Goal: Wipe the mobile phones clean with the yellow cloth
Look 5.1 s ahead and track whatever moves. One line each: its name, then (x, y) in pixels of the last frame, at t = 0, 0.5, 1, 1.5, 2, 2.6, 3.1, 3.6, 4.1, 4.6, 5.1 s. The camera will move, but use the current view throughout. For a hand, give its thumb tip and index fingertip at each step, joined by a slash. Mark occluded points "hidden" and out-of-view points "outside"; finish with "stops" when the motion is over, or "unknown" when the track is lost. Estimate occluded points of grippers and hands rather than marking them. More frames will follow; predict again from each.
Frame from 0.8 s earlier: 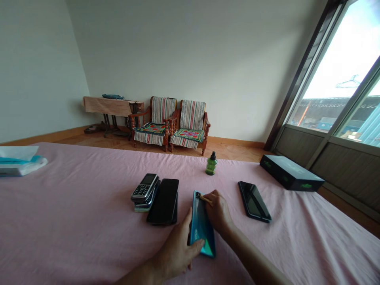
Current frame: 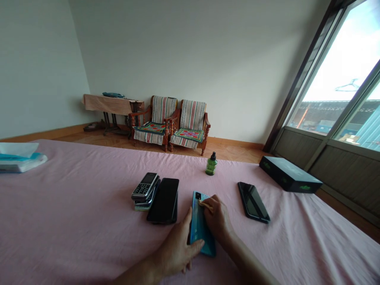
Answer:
iridescent blue smartphone: (202, 224) (202, 224) (202, 225) (202, 225) (205, 225) (207, 228) (207, 229) (207, 230) (207, 230) (207, 229) (206, 227)
yellow cloth: (205, 205) (207, 199) (200, 192) (204, 203) (210, 201) (205, 199) (206, 203) (198, 197) (197, 198) (203, 207) (209, 202)
left hand: (203, 242)/(192, 206) (205, 243)/(191, 205) (206, 243)/(193, 205) (204, 244)/(193, 205) (204, 257)/(195, 208) (204, 271)/(207, 241) (204, 267)/(208, 244) (206, 266)/(212, 244) (205, 268)/(211, 244) (205, 269)/(210, 244) (203, 266)/(209, 241)
right hand: (209, 208)/(201, 205) (208, 202)/(201, 199) (202, 194)/(195, 193) (207, 207)/(199, 205) (213, 203)/(204, 201) (209, 202)/(200, 204) (209, 205)/(201, 206) (202, 199)/(195, 199) (200, 200)/(191, 201) (206, 210)/(197, 211) (213, 204)/(203, 204)

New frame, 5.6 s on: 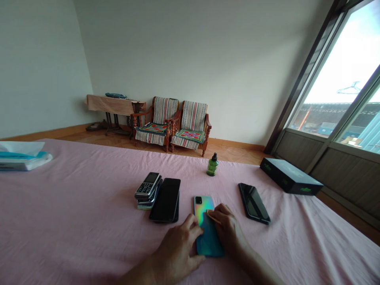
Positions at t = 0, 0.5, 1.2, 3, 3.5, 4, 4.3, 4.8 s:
yellow cloth: (212, 217) (210, 200) (215, 241) (201, 209) (200, 212) (204, 251) (210, 258) (219, 257)
right hand: (216, 218)/(206, 220) (213, 202)/(205, 205) (220, 243)/(210, 248) (205, 211)/(197, 213) (202, 213)/(194, 219) (208, 250)/(195, 257) (209, 257)/(200, 263) (216, 256)/(210, 263)

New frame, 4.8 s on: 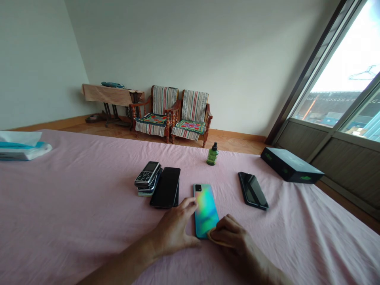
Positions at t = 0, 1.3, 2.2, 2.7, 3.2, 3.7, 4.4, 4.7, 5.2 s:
yellow cloth: (216, 239) (208, 213) (203, 195) (205, 192) (195, 189) (201, 230) (204, 187) (205, 193) (205, 192)
right hand: (214, 238)/(207, 244) (214, 214)/(202, 218) (206, 197)/(197, 198) (208, 195)/(199, 194) (198, 192)/(190, 195) (209, 236)/(193, 237) (208, 190)/(199, 190) (208, 197)/(200, 193) (208, 195)/(199, 192)

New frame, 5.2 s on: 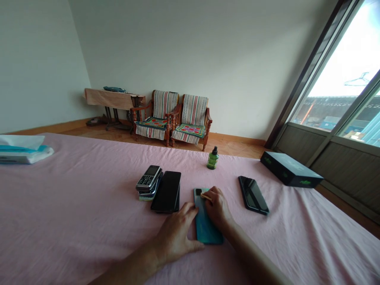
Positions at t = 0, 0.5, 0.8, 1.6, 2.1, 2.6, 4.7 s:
iridescent blue smartphone: (207, 215) (207, 215) (206, 214) (206, 214) (207, 214) (208, 215) (203, 203)
yellow cloth: (206, 196) (208, 200) (208, 234) (205, 241) (203, 247) (229, 245) (221, 216)
left hand: (203, 250)/(204, 212) (202, 251)/(204, 212) (204, 247)/(205, 214) (202, 246)/(202, 200) (202, 250)/(205, 211) (199, 253)/(203, 210) (205, 203)/(197, 211)
right hand: (209, 199)/(200, 197) (212, 203)/(201, 200) (215, 236)/(200, 232) (207, 242)/(195, 243) (207, 245)/(202, 260) (229, 242)/(225, 252) (216, 208)/(213, 212)

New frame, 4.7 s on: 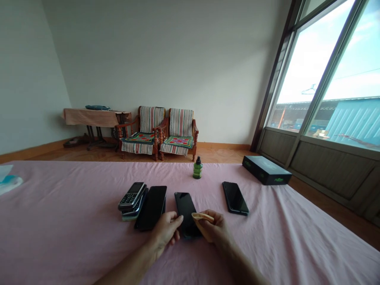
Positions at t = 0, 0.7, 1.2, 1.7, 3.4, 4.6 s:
iridescent blue smartphone: (187, 214) (195, 216) (195, 219) (195, 219) hidden (229, 193)
yellow cloth: (202, 223) (245, 200) (237, 193) (243, 199) (252, 203) (241, 193)
right hand: (197, 216)/(196, 221) (240, 192)/(240, 194) (233, 185)/(234, 183) (242, 194)/(239, 196) (247, 199)/(245, 199) (241, 193)/(237, 190)

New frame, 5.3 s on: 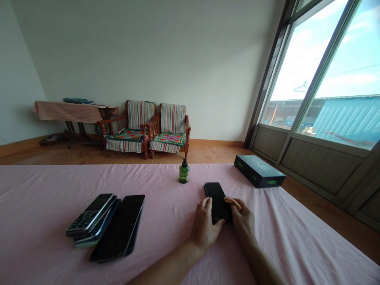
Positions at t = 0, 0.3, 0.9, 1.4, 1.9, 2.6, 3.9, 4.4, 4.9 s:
yellow cloth: (232, 203) (236, 201) (207, 215) (206, 218) (205, 219) (202, 221) (179, 221) (179, 215) (179, 213)
black smartphone: (120, 226) (120, 226) (126, 223) (128, 223) (139, 225) (189, 239) (186, 235) stops
left hand: (220, 220)/(212, 197) (219, 220)/(212, 196) (128, 257)/(125, 229) (135, 250)/(130, 233) (140, 242)/(142, 230) (181, 280)/(188, 256) (183, 276)/(186, 251) stops
right hand: (232, 203)/(227, 198) (235, 200)/(232, 195) (210, 219)/(201, 214) (210, 220)/(200, 214) (210, 220)/(201, 216) (207, 223)/(197, 219) (185, 222)/(173, 224) (185, 215)/(174, 216) (186, 215)/(176, 215)

